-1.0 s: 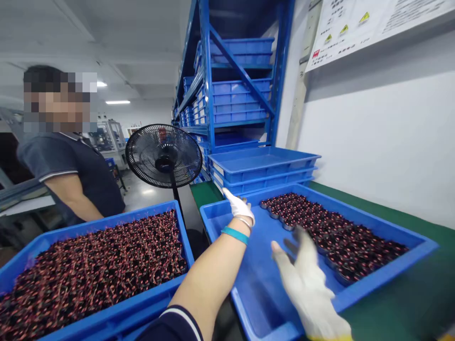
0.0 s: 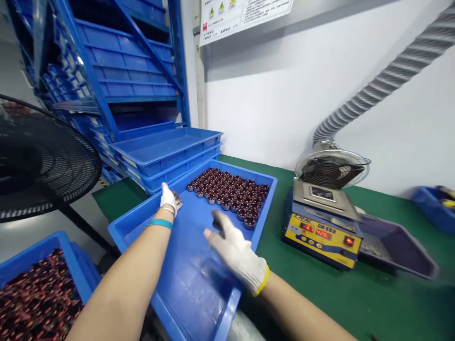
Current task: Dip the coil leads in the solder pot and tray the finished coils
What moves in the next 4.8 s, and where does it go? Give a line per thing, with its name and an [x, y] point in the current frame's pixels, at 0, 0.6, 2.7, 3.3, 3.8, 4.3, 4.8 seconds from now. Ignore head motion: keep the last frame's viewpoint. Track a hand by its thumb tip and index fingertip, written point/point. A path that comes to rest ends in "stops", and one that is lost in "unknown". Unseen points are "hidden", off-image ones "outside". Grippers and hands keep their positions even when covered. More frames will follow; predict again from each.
left hand: [169, 183]/[179, 189] [207, 211]/[203, 212] [258, 262]/[256, 244] [258, 264]/[253, 246] [224, 228]/[214, 214] [221, 209]/[208, 197] [225, 204]/[218, 204]
right hand: [205, 231]/[210, 215] [193, 273]/[205, 258] unknown

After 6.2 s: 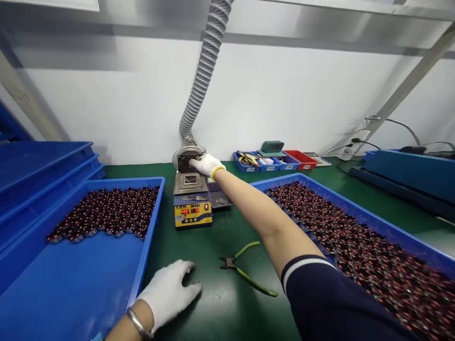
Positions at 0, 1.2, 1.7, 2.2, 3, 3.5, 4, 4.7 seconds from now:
copper-wound coil: [191, 163] [180, 163] [197, 174] [224, 192] [338, 240] hidden hidden hidden
copper-wound coil: hidden hidden hidden hidden hidden hidden [112, 235] [150, 240]
right hand: [189, 160]/[194, 163] [177, 164]/[185, 160] unknown

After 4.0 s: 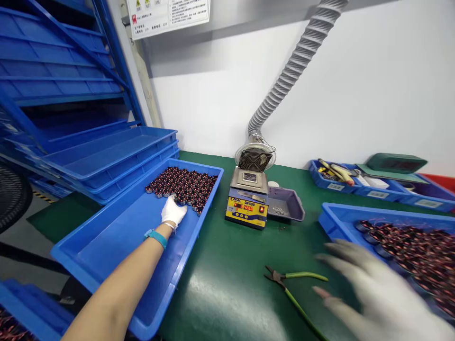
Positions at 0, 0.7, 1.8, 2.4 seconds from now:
copper-wound coil: [178, 202] [209, 215] [255, 162] [251, 165]
left hand: [185, 206]/[177, 196] [223, 212]/[210, 211] [240, 273]/[238, 259] [241, 273]/[238, 259]
right hand: [318, 279]/[319, 258] [221, 233]/[230, 206] [251, 162]/[256, 162] [248, 167]/[255, 165]

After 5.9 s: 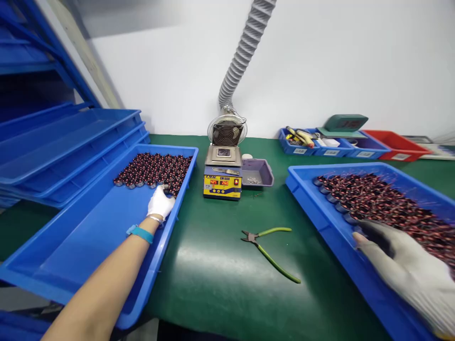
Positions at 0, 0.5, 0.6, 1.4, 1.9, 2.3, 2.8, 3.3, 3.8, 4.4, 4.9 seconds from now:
copper-wound coil: [169, 191] [167, 191] [166, 192] [216, 213] [236, 158] [229, 148] [222, 140] [230, 130] [272, 164] [316, 188] [373, 220]
left hand: [176, 196]/[168, 185] [174, 196]/[167, 188] [174, 196]/[168, 187] [228, 219]/[212, 206] [223, 248]/[219, 232] [220, 240]/[216, 229] [220, 240]/[216, 229] [220, 241]/[216, 229] [221, 242]/[216, 229] [215, 223]/[209, 210] unknown
right hand: [351, 231]/[348, 208] [219, 252]/[212, 233] [204, 255]/[198, 235] [212, 219]/[211, 196] [229, 162]/[231, 154] unknown

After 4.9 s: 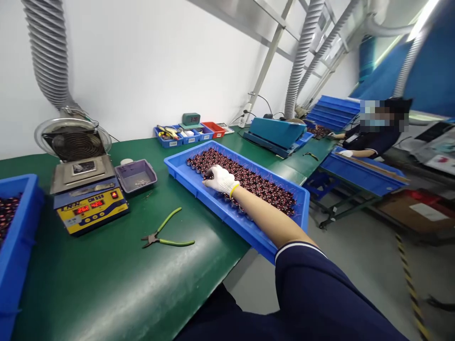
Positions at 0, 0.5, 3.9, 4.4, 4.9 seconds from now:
copper-wound coil: outside outside [76, 143] [81, 156] [79, 150]
right hand: [202, 182]/[205, 174] [204, 183]/[215, 175] [69, 131]/[84, 146] [73, 150]/[85, 159] [71, 145]/[84, 156]

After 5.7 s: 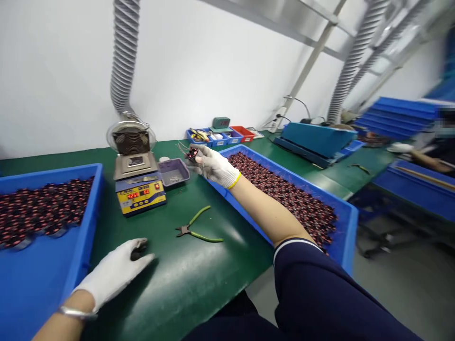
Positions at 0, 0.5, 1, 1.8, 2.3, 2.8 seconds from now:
copper-wound coil: [193, 154] [235, 179] hidden hidden hidden hidden
copper-wound coil: hidden hidden [75, 229] [41, 234] [137, 233] [140, 232]
left hand: [153, 252]/[146, 240] [138, 234]/[130, 225] [87, 230]/[74, 221] [80, 222]/[68, 224] [144, 234]/[130, 224] [92, 222]/[89, 227]
right hand: [196, 157]/[193, 147] [231, 183]/[235, 177] [232, 183]/[241, 180] [130, 254]/[121, 229] [138, 247]/[130, 223] [136, 246]/[133, 223]

